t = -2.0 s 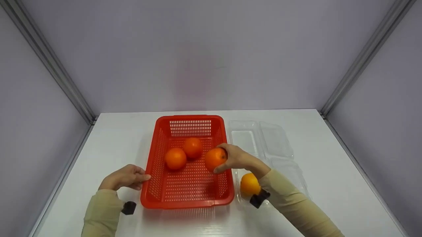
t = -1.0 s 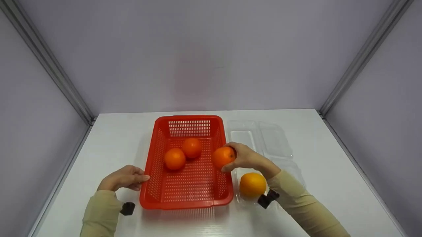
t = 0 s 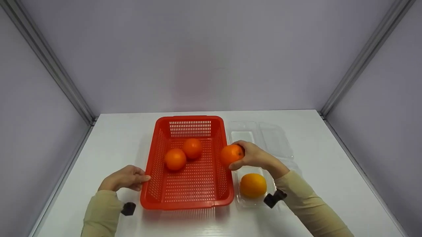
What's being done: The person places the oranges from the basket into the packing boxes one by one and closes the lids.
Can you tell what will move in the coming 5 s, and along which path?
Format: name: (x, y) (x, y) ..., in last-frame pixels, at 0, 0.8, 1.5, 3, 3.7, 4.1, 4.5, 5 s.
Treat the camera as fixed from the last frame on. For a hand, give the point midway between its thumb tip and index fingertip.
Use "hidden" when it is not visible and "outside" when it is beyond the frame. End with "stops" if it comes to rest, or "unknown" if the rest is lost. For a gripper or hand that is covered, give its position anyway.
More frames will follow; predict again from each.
reddish orange: (231, 155) (237, 154) (241, 155) (250, 158) (254, 161) (256, 162) stops
right hand: (229, 157) (236, 154) (239, 155) (248, 157) (252, 160) (254, 161) stops

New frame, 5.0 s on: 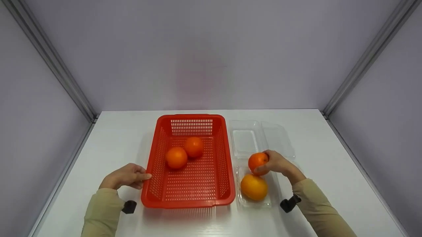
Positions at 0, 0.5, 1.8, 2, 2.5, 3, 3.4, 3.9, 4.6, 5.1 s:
reddish orange: (258, 163) (258, 165) (257, 167) (257, 167) (257, 168) (258, 169) (265, 169) stops
right hand: (257, 162) (256, 165) (257, 167) (257, 167) (259, 166) (262, 163) (267, 160) (287, 163) (307, 174) (313, 183)

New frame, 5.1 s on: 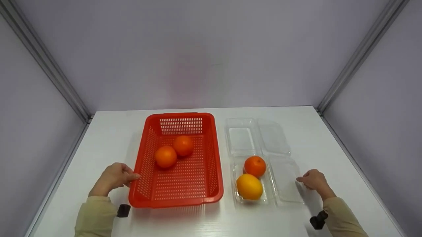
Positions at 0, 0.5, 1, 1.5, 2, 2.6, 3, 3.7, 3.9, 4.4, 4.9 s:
reddish orange: (255, 167) (255, 167) (255, 167) (255, 167) (255, 167) (255, 167) (255, 167) (255, 167) (257, 166) (262, 166) (263, 165)
yellow orange: (249, 187) (249, 187) (249, 187) (249, 187) (249, 187) (249, 187) (249, 187) (249, 187) (254, 187) stops
left hand: (138, 176) (139, 169) (158, 167) (184, 171) (204, 174) (223, 176) (234, 179) (250, 195) (251, 195) (249, 191) (250, 190)
right hand: (301, 179) (305, 180) (308, 177) (311, 173) (312, 167) (310, 162) (306, 160) (305, 159) (308, 158) (308, 155) (293, 152)

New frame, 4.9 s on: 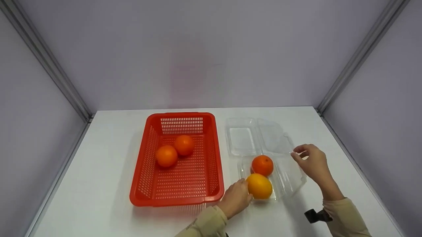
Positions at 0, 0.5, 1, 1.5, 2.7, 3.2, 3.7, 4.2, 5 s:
left hand: (250, 189) (250, 189) (251, 188) (247, 190) (253, 202) (252, 202) stops
right hand: (293, 152) (276, 154) (268, 156) (258, 161) (247, 169) (246, 171) (249, 165) (248, 155) (244, 150)

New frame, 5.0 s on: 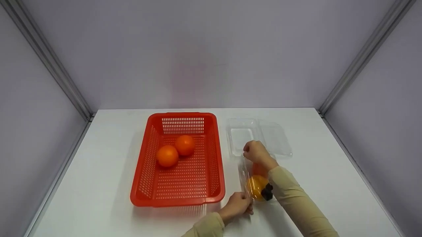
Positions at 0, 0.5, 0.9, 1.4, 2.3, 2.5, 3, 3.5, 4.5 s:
yellow orange: (258, 187) (258, 187) (258, 187) (258, 187) (258, 187) (258, 187) (258, 187) (263, 190) (269, 192)
clear plastic clamshell box: (260, 178) (261, 179) (261, 179) (261, 179) (262, 180) (262, 180) (262, 180) (263, 180) (269, 181)
left hand: (253, 200) (253, 201) (254, 203) (255, 203) (255, 203) (255, 204) (255, 204) (252, 207) (234, 178)
right hand: (245, 151) (245, 153) (246, 155) (244, 156) (243, 155) (245, 155) (246, 157) (249, 163) (256, 165)

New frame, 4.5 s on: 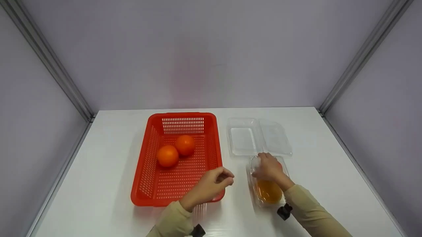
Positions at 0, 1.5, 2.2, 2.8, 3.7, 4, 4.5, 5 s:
yellow orange: (268, 191) (289, 189) (292, 187) stops
clear plastic clamshell box: (269, 180) (290, 179) (293, 178) (296, 178) stops
left hand: (234, 177) (167, 156) (143, 157) (140, 163) stops
right hand: (256, 164) (276, 162) (278, 160) (260, 155) (242, 159) (240, 159) (243, 157) (236, 157)

